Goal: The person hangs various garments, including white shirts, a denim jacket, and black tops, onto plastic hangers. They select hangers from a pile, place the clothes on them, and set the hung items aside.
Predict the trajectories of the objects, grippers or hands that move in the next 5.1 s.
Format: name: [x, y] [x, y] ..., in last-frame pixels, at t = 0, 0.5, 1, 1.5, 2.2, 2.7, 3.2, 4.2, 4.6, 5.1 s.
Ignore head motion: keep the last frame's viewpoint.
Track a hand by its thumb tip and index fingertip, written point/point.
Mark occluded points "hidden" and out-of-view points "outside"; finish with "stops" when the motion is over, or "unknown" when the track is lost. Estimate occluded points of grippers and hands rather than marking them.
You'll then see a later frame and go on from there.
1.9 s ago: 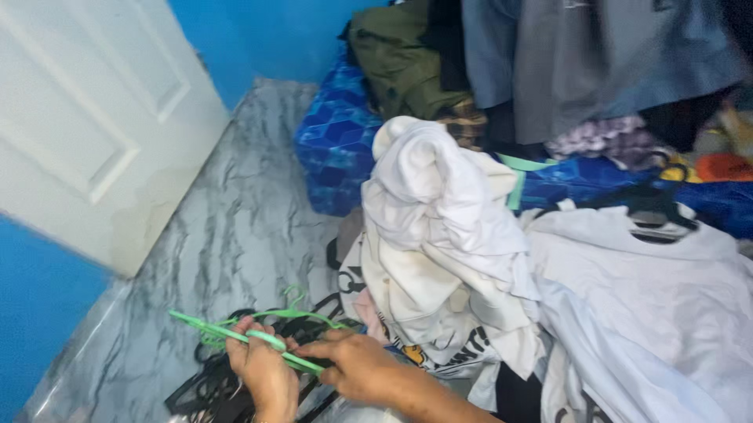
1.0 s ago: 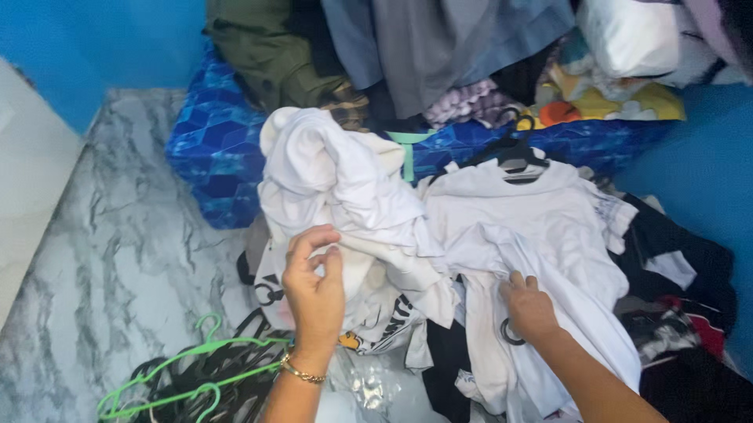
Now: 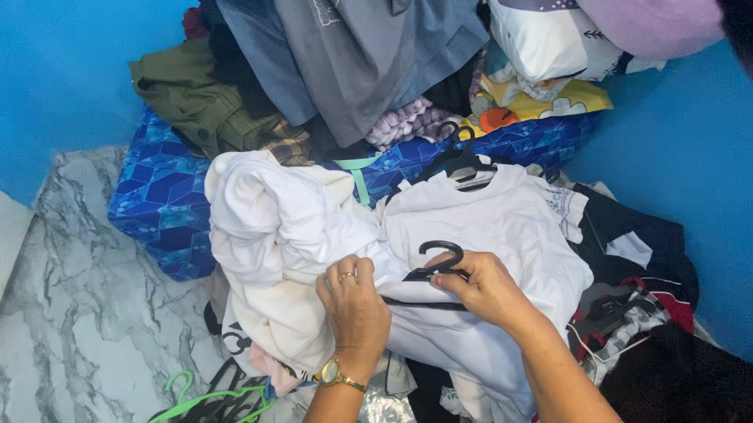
white shirt: [453, 341] [450, 334] [462, 331] [452, 338] [349, 251] [276, 259] [276, 259] [286, 227] [293, 219] [292, 224]
black plastic hanger: [433, 280] [447, 246] [465, 230] [521, 196] [395, 264] [307, 301] outside hidden hidden hidden
white T-shirt: [482, 223] [482, 223] [482, 223] [482, 223] [482, 223] [482, 223] [482, 223] [482, 223] [468, 244] [466, 250]
black plastic hanger: [465, 162] [465, 162] [465, 162] [465, 162] [465, 162] [465, 162] [465, 162] [465, 162] [472, 163] [471, 177]
left hand: [371, 285]/[372, 268] [390, 302]/[387, 277] [435, 317]/[432, 304] [439, 326]/[431, 299] [304, 215]/[297, 202] [271, 298]/[282, 276] outside [356, 260]/[339, 196] [355, 261]/[331, 210] [354, 261]/[331, 211]
right hand: [441, 284]/[435, 274] [469, 247]/[464, 239] [498, 223]/[490, 218] [517, 213]/[502, 216] [417, 247]/[404, 261] [340, 282]/[331, 284] [214, 415]/[192, 397] [392, 203]/[392, 195] [480, 183]/[489, 154] [467, 190]/[471, 179]

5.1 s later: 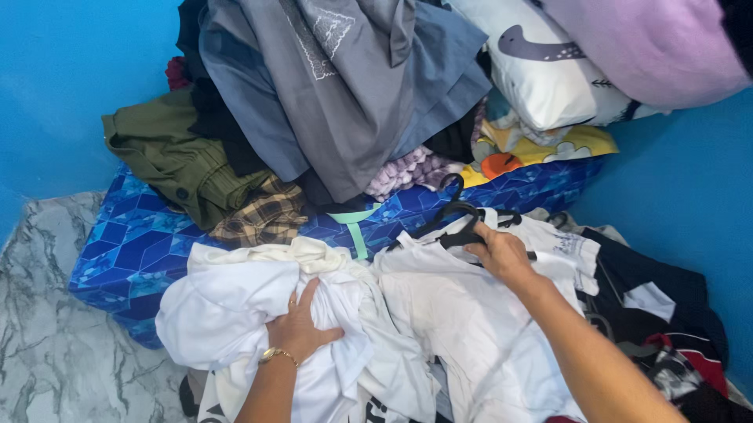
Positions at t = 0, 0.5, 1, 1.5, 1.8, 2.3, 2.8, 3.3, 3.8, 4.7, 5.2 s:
white shirt: [265, 317] [182, 415] [182, 415] [182, 415] [182, 415] [182, 415] hidden hidden hidden hidden hidden
white T-shirt: [471, 323] [417, 373] [425, 414] [429, 400] [517, 418] [302, 327] [252, 331] stops
black plastic hanger: [471, 237] [514, 288] [433, 393] [576, 270] [450, 351] [459, 361] outside outside hidden hidden hidden
white tank top: hidden hidden [482, 362] [482, 362] [482, 362] [482, 362] [482, 362] [482, 362] [482, 362] [432, 319] [412, 396]
black plastic hanger: [435, 221] [435, 221] [435, 221] [435, 221] [435, 221] [435, 221] [435, 221] [435, 221] [435, 221] [440, 261] [413, 328]
left hand: [343, 338]/[315, 278] [305, 358]/[265, 345] [331, 363]/[329, 353] [384, 398]/[379, 342] [453, 400]/[450, 365] [238, 283]/[215, 260] outside outside [343, 383]/[313, 318] [354, 359]/[328, 300] [367, 337]/[339, 318]
right hand: [466, 248]/[470, 236] [493, 281]/[497, 261] [456, 366]/[454, 350] [568, 294]/[549, 294] [461, 332]/[439, 334] [472, 327]/[463, 339] outside outside [445, 268]/[442, 262] [440, 266]/[441, 251] [426, 341]/[425, 334]

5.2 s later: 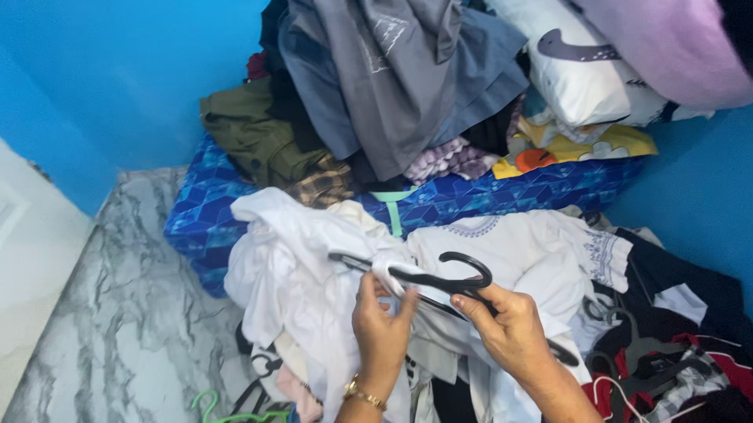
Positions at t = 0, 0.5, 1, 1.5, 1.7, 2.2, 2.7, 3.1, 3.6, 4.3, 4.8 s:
white tank top: [447, 329] [445, 331] [452, 384] [470, 341] [384, 285] [312, 288] [306, 291] stops
black plastic hanger: [447, 291] [516, 295] [551, 223] [543, 280] [526, 270] [427, 303] outside outside hidden hidden hidden
white blouse with blue embroidery: [529, 258] [529, 258] [529, 258] [529, 258] [529, 258] [529, 258] [529, 258] [529, 258] [529, 258] [527, 153] [499, 151]
left hand: [408, 293]/[385, 277] [361, 292]/[361, 289] [466, 373]/[444, 318] [446, 341]/[443, 314] [338, 254]/[303, 242] [316, 306]/[302, 276] outside outside [438, 294]/[438, 261] [410, 302]/[410, 275] [410, 303]/[409, 275]
right hand: [459, 299]/[459, 295] [527, 297]/[521, 292] [564, 258]/[547, 265] [564, 275]/[555, 280] [559, 275]/[546, 280] [451, 299]/[444, 309] [224, 417]/[225, 399] [329, 338]/[324, 337] [507, 256]/[501, 250] [507, 249]/[498, 226] [486, 247]/[479, 227]

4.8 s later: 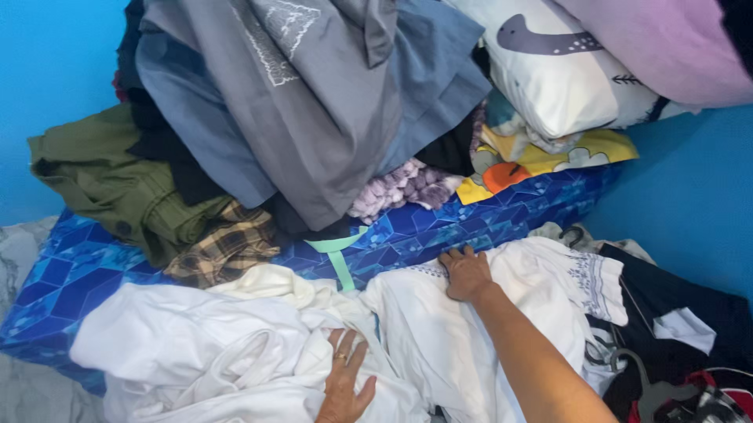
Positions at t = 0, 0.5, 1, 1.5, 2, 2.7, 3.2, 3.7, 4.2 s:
white blouse with blue embroidery: [476, 323] [543, 422] outside outside outside outside outside outside outside
black plastic hanger: hidden hidden outside [494, 399] [518, 414] [571, 381] [735, 382] [439, 393] [416, 387]
green plastic hanger: hidden [492, 354] [492, 354] [560, 387] [458, 416] stops
left hand: [372, 381]/[365, 345] [363, 384]/[360, 347] outside outside outside outside outside [257, 354]/[238, 327] outside
right hand: [455, 288]/[443, 261] outside/[500, 397] outside/[564, 420] outside outside outside outside outside outside

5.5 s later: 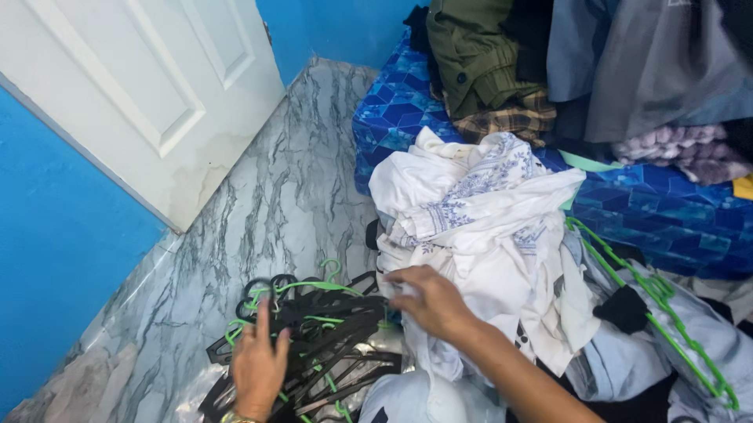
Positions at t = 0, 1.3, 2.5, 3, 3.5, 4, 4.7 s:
green plastic hanger: [653, 311] [736, 300] outside outside outside [685, 376] outside
light blue denim garment: [659, 347] [711, 334] [744, 378] [735, 375] [713, 362] [695, 360] [658, 345]
small black sock: [621, 309] [711, 325] outside outside outside outside [695, 343]
left hand: [288, 336]/[264, 301] [624, 296]/[581, 246] [631, 299]/[622, 284] [590, 271]/[590, 272] [596, 294]/[603, 297] [611, 297]/[614, 300] [662, 400]/[643, 374]
right hand: [397, 303]/[393, 279] outside outside outside outside [733, 360]/[752, 392] outside

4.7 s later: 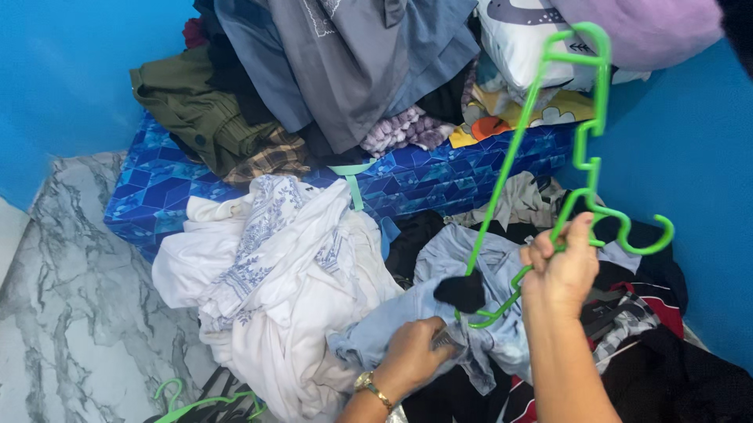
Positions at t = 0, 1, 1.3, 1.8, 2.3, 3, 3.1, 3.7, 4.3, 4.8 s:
green plastic hanger: [547, 182] [504, 203] [541, 180] [506, 247] [542, 190] [258, 352] [196, 394] outside outside hidden
light blue denim garment: [441, 305] [436, 325] [447, 307] [445, 314] [387, 320] [390, 286] [390, 286] [390, 286] [384, 281] [315, 192]
small black sock: [460, 291] [352, 249] [398, 284] hidden hidden hidden hidden hidden hidden hidden
left hand: [460, 348]/[445, 332] [369, 269]/[351, 248] [456, 338]/[448, 326] [461, 333]/[465, 336] [351, 273]/[350, 271] [242, 379]/[222, 315] outside/[156, 370] outside [351, 368]/[305, 294] [292, 184]/[265, 177]
right hand: [593, 216]/[563, 233] [555, 211]/[526, 230] [585, 211]/[546, 225] [544, 246]/[527, 250] [572, 210]/[545, 215] [290, 336]/[302, 294] [249, 384]/[229, 306] outside/[181, 399] [373, 255]/[372, 238] [465, 260]/[468, 243]

